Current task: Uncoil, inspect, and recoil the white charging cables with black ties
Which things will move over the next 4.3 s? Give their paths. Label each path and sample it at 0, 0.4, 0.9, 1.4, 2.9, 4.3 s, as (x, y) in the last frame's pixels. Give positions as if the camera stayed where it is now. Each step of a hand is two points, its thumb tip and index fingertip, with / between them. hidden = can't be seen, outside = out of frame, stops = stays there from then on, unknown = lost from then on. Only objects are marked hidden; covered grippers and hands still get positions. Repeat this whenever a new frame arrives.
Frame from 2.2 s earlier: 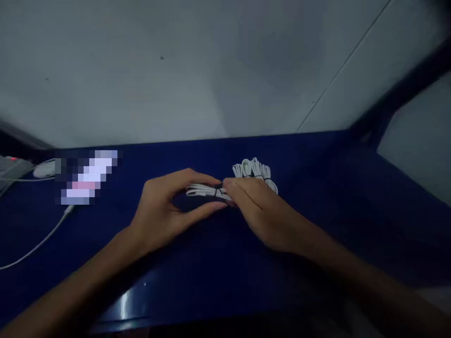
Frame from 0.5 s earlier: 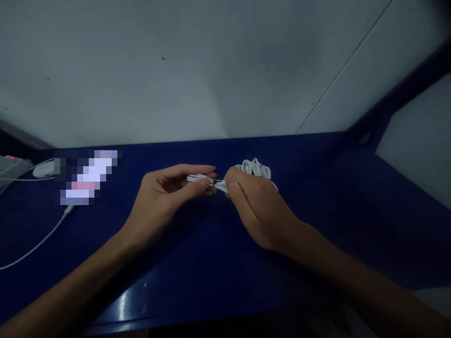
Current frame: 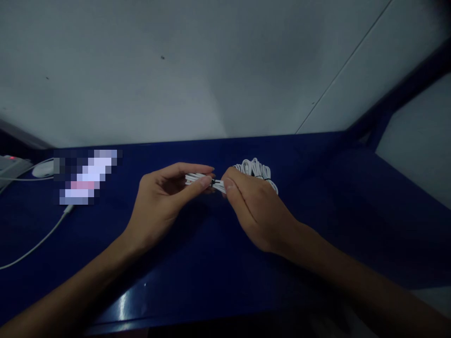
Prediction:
coiled white cable with black tie: (213, 182) (211, 180) (208, 173) (213, 180) (211, 179) (209, 175)
left hand: (215, 180)/(213, 172) (214, 176)/(208, 164) (214, 180)/(218, 172) (213, 177)/(228, 183) (210, 180)/(217, 176) (211, 181)/(218, 172)
right hand: (226, 183)/(229, 202) (226, 185)/(226, 199) (212, 185)/(216, 201) (217, 186)/(207, 175) (214, 181)/(220, 184) (216, 180)/(217, 177)

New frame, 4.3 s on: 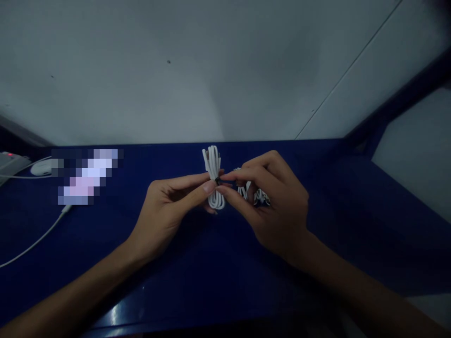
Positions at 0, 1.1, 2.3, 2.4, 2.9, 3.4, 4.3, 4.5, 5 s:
coiled white cable with black tie: (215, 179) (212, 180) (213, 186) (213, 187) (216, 185) (220, 194) (231, 188) (236, 190) (239, 190)
left hand: (216, 185)/(223, 176) (216, 179)/(224, 180) (216, 180)/(226, 193) (216, 182)/(223, 199) (215, 181)/(229, 184) (229, 198)/(238, 204) (226, 205)/(231, 181) (228, 205)/(235, 185) (228, 200)/(232, 190)
right hand: (222, 184)/(223, 182) (221, 184)/(220, 186) (227, 186)/(220, 194) (225, 188)/(216, 195) (236, 165)/(232, 155) (219, 178)/(218, 189) (237, 166)/(224, 176) (241, 162)/(224, 172) (245, 162)/(252, 194)

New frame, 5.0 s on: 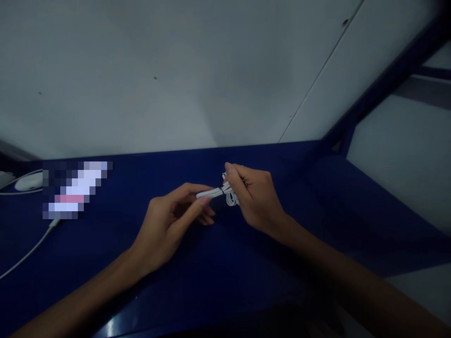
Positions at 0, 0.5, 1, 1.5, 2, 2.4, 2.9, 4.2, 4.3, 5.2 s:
coiled white cable with black tie: (221, 191) (212, 181) (258, 149) (270, 182) (265, 185) (262, 175) (251, 182) (196, 200) (197, 200) (188, 193)
coiled white cable with black tie: hidden hidden (229, 189) (229, 189) (229, 189) (229, 189) (229, 189) (181, 201) (182, 200) (176, 206)
coiled white cable with black tie: hidden hidden (256, 190) (256, 190) (256, 190) (256, 190) (256, 190) (205, 207) (207, 204) (209, 209)
left hand: (211, 200)/(216, 191) (203, 192)/(208, 190) (206, 196)/(211, 197) (206, 197)/(207, 191) (205, 191)/(206, 186) (202, 195)/(203, 188) (201, 197)/(203, 191) (180, 194)/(171, 190) (182, 192)/(172, 191) (175, 185)/(175, 177)
right hand: (224, 166)/(233, 193) (207, 181)/(204, 177) (250, 136)/(249, 152) (265, 181)/(271, 181) (261, 181)/(264, 183) (257, 171)/(258, 173) (239, 169)/(250, 174) (185, 187)/(190, 190) (186, 187)/(196, 185) (180, 181)/(179, 183)

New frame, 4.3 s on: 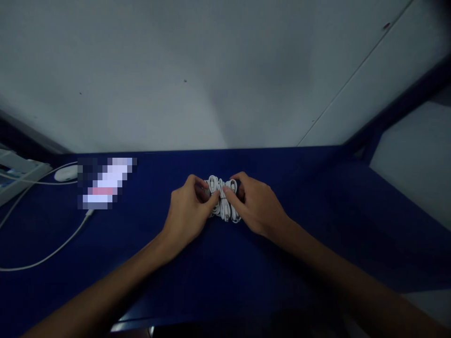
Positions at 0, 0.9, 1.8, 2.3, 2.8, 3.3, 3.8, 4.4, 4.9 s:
coiled white cable with black tie: (223, 199) (216, 192) (163, 196) stops
coiled white cable with black tie: hidden hidden (177, 188) (161, 190) (152, 183) (143, 193) (158, 191) stops
coiled white cable with black tie: hidden hidden (188, 188) (171, 192) (169, 196) stops
coiled white cable with black tie: (213, 198) (205, 203) (205, 203) (205, 203) (205, 203) (205, 203) (205, 203) (213, 194) (213, 194)
left hand: (221, 191)/(210, 190) (222, 185)/(214, 177) (162, 186)/(161, 177) (155, 185)/(154, 176) (142, 173)/(144, 172) (146, 181)/(145, 179) (146, 172)/(146, 172) (219, 179)/(213, 165) (217, 184)/(215, 173)
right hand: (224, 187)/(230, 185) (219, 181)/(217, 182) (174, 166)/(173, 170) (162, 170)/(161, 176) (149, 162)/(149, 168) (137, 167)/(141, 173) (229, 165)/(231, 175) (240, 182)/(236, 176) (239, 182)/(235, 179)

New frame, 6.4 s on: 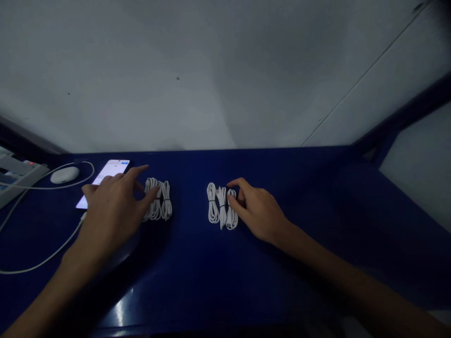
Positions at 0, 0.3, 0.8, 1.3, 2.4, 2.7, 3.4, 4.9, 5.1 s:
coiled white cable with black tie: (213, 203) (213, 203) (207, 199) (166, 196) (162, 198) (162, 198) (162, 198) hidden hidden
coiled white cable with black tie: (222, 207) (222, 207) (222, 207) (222, 207) (224, 201) (218, 201) (150, 193) hidden hidden
coiled white cable with black tie: (232, 209) (232, 209) (232, 209) (232, 209) (236, 208) (236, 208) (225, 212) (228, 200) (229, 196)
left hand: (157, 183)/(150, 167) (209, 197)/(201, 173) (212, 193)/(209, 172) (170, 189)/(159, 163) (235, 206)/(231, 181) (229, 207)/(227, 180) (152, 194)/(139, 166) (239, 216)/(233, 202) (234, 215)/(227, 198)
right hand: (230, 195)/(227, 191) (231, 196)/(228, 189) (235, 196)/(231, 188) (235, 197)/(231, 189) (241, 198)/(235, 190) (241, 198)/(236, 189) (219, 206)/(215, 198) (244, 202)/(234, 203) (234, 214)/(229, 207)

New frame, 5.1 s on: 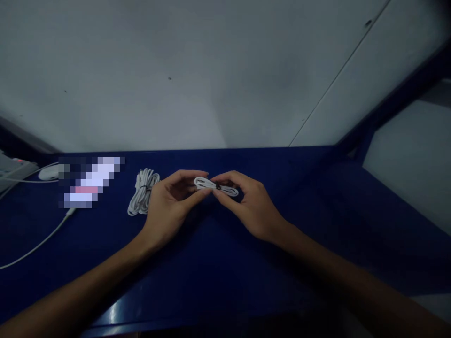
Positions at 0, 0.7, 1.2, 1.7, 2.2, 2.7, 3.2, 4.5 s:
coiled white cable with black tie: (217, 187) (208, 188) (213, 186) (204, 181) (212, 186) (206, 185) (206, 180) (203, 186)
left hand: (213, 189)/(209, 176) (214, 188)/(215, 180) (218, 179)/(225, 182) (209, 176)/(213, 182) (213, 191)/(218, 178) (208, 187)/(215, 172) (209, 177)/(211, 168) (209, 183)/(209, 174)
right hand: (215, 192)/(211, 186) (212, 187)/(210, 186) (216, 183)/(216, 183) (219, 179)/(216, 183) (209, 185)/(214, 199) (210, 182)/(211, 200) (214, 187)/(215, 195) (211, 193)/(210, 205)

